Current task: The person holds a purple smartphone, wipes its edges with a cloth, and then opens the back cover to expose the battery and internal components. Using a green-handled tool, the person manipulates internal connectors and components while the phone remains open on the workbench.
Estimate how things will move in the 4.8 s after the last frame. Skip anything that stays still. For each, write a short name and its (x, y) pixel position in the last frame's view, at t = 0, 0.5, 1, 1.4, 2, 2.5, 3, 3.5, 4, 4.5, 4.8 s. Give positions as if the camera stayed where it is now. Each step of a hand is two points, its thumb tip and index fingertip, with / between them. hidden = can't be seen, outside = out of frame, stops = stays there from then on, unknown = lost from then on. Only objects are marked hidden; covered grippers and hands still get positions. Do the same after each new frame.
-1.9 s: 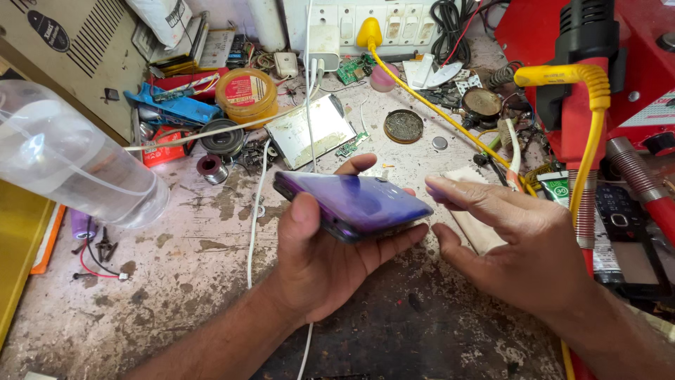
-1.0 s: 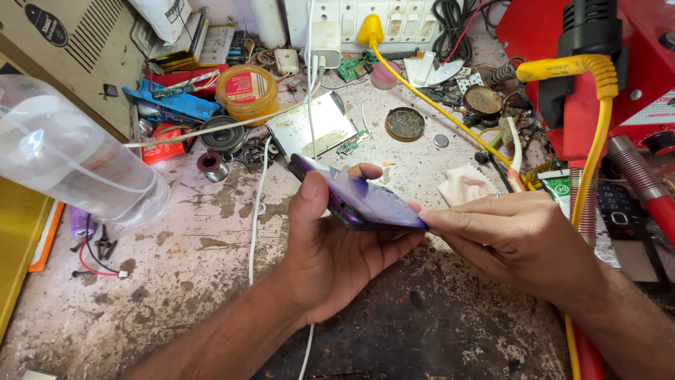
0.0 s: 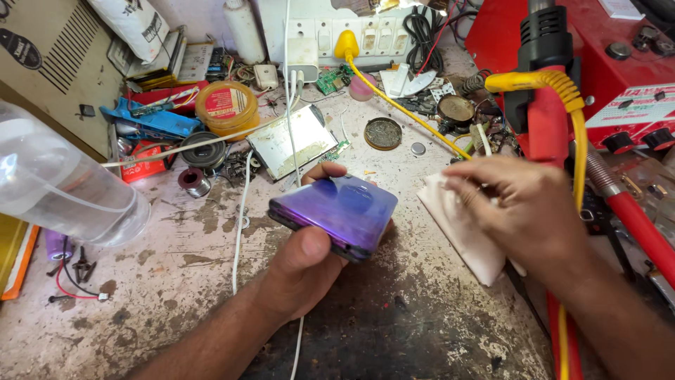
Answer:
purple smartphone: (335, 214) (330, 202) (327, 191) (335, 181) (336, 171) (339, 173) (336, 171) (334, 172) (334, 173) (329, 168) (328, 167)
pale pink cleaning cloth: (462, 227) (484, 262) (462, 270) stops
metal SIM ejector pin: hidden hidden hidden hidden (421, 180) (412, 182) (412, 180) (407, 179) (411, 179) hidden hidden
left hand: (316, 238)/(342, 169) (296, 215)/(334, 167) (286, 191)/(331, 170) (281, 172)/(347, 166) (256, 148)/(349, 167) (254, 151)/(349, 163) (258, 151)/(350, 161) (258, 155)/(353, 166) (257, 160)/(352, 168) (248, 154)/(344, 166) (246, 154)/(345, 165)
right hand: (453, 187)/(448, 168) (439, 200)/(449, 188) (436, 203)/(441, 204) (431, 212)/(439, 205) (433, 180)/(425, 162) (422, 175)/(427, 167) (421, 182)/(426, 172) (418, 183)/(417, 177) (419, 188)/(413, 170) (407, 205)/(401, 183) (416, 214)/(416, 203)

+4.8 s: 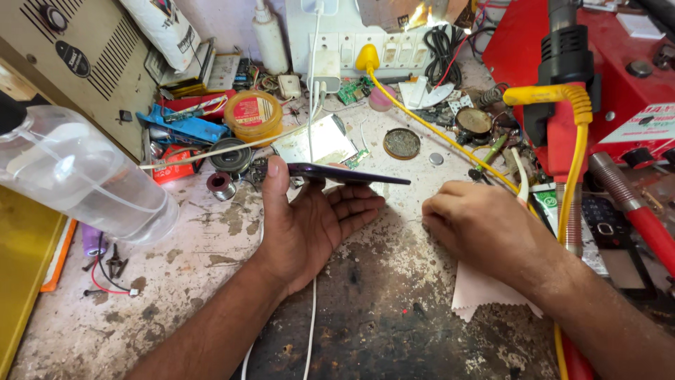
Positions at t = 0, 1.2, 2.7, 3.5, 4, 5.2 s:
left hand: (269, 160)/(362, 173) (269, 164)/(358, 173) (262, 165)/(357, 178) (255, 153)/(369, 182) (254, 155)/(369, 180) (239, 166)/(358, 184)
right hand: (430, 224)/(430, 213) (433, 237)/(437, 228) (448, 190)/(428, 178) (446, 178)/(438, 175) (434, 182)/(428, 176) (430, 208)/(427, 201)

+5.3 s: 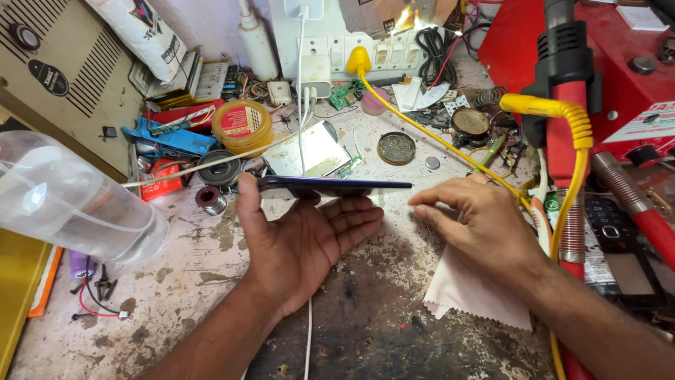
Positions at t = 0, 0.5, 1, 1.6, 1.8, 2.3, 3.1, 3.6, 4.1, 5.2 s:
purple smartphone: (333, 187) (348, 191) (349, 194) (347, 192) (345, 192) (345, 190) (348, 187) (364, 177) (359, 197) (353, 210)
SIM card tray: hidden hidden hidden hidden hidden hidden hidden hidden (413, 240) (428, 191)
left hand: (233, 179)/(355, 189) (270, 174)/(360, 191) (279, 178)/(364, 195) (281, 173)/(363, 191) (280, 173)/(364, 191) (282, 176)/(370, 192) (289, 175)/(370, 202) (360, 196)/(369, 171) (354, 205)/(359, 194) (378, 207)/(357, 188)
right hand: (420, 214)/(414, 205) (421, 209)/(414, 196) (421, 216)/(422, 197) (419, 216)/(420, 204) (424, 214)/(417, 196) (444, 218)/(408, 193) (425, 211)/(415, 196) (428, 213)/(417, 208) (420, 228)/(409, 227) (433, 190)/(434, 181)

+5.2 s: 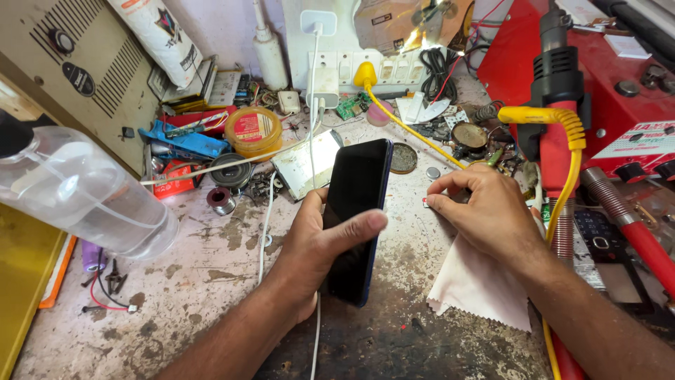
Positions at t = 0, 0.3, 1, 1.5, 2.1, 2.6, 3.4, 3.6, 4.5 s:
purple smartphone: (355, 216) (375, 225) (387, 221) (395, 236) (394, 219) (364, 223) (357, 231) (361, 228) (403, 282)
left hand: (380, 214)/(359, 196) (395, 266)/(358, 197) (410, 264)/(359, 165) (401, 271)/(366, 182) (400, 279)/(399, 209) (391, 258)/(326, 167) (361, 276)/(312, 162) (384, 278)/(316, 153) (436, 351)/(409, 214)
right hand: (432, 201)/(433, 193) (450, 188)/(423, 170) (444, 256)/(434, 215) (438, 277)/(425, 207) (413, 274)/(398, 204) (417, 282)/(389, 217) (407, 302)/(377, 233) (401, 307)/(376, 237) (429, 236)/(414, 202)

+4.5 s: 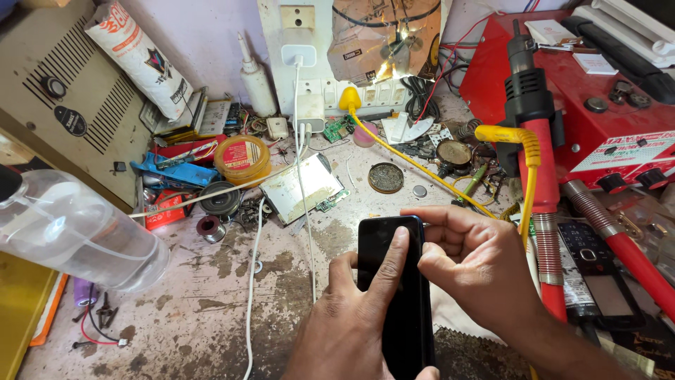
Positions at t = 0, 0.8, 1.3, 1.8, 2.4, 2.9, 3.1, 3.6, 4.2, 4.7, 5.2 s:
purple smartphone: (399, 301) (395, 263) (389, 274) (393, 270) (399, 259) (362, 253) (357, 255) (354, 258) (345, 260) (334, 264) (335, 270)
purple phone back cover: hidden hidden hidden (402, 289) (407, 288) (386, 291) (385, 296) (386, 304) (393, 317) (382, 314) (410, 324)
left hand: (435, 372)/(401, 231) (370, 340)/(384, 207) (350, 354)/(387, 217) (345, 321)/(381, 228) (352, 305)/(396, 235) (336, 292)/(376, 223) (332, 285)/(375, 240) (330, 284)/(374, 248) (325, 274)/(363, 229) (317, 272)/(355, 235) (338, 277)/(336, 228)
right hand: (423, 252)/(406, 219) (443, 217)/(426, 213) (431, 236)/(406, 223) (428, 230)/(399, 219) (429, 219)/(414, 223) (426, 225)/(405, 223) (426, 221)/(410, 226) (441, 231)/(436, 247) (425, 248)/(406, 242) (416, 255)/(395, 235) (416, 252)/(411, 229)

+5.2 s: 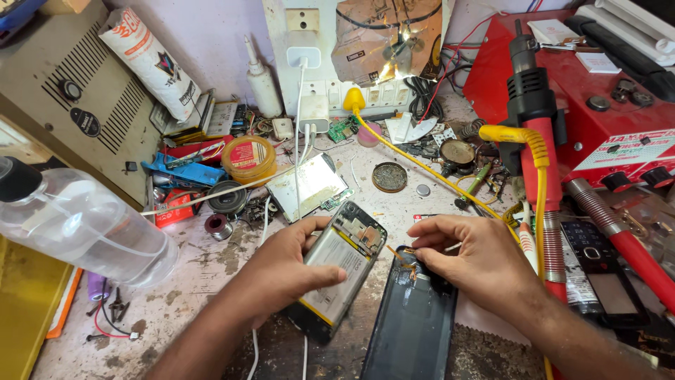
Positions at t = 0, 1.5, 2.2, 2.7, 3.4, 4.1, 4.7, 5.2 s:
purple smartphone: (340, 269) (355, 279) (354, 271) (356, 272) (356, 274) (354, 275) stops
purple phone back cover: (413, 322) (387, 339) stops
green-handled screwdriver: (474, 186) (472, 187) (421, 243) (416, 249) (416, 256) (414, 258) (404, 264) (405, 266)
left hand: (343, 275)/(340, 228) (370, 324)/(338, 214) (358, 321)/(337, 197) (360, 322)/(338, 200) (359, 323)/(337, 199) stops
right hand: (420, 251)/(415, 228) (462, 184)/(469, 172) (428, 231)/(427, 198) (421, 237)/(418, 203) (403, 268)/(407, 233) (401, 264)/(394, 238) (410, 277)/(392, 254) (424, 271)/(404, 243)

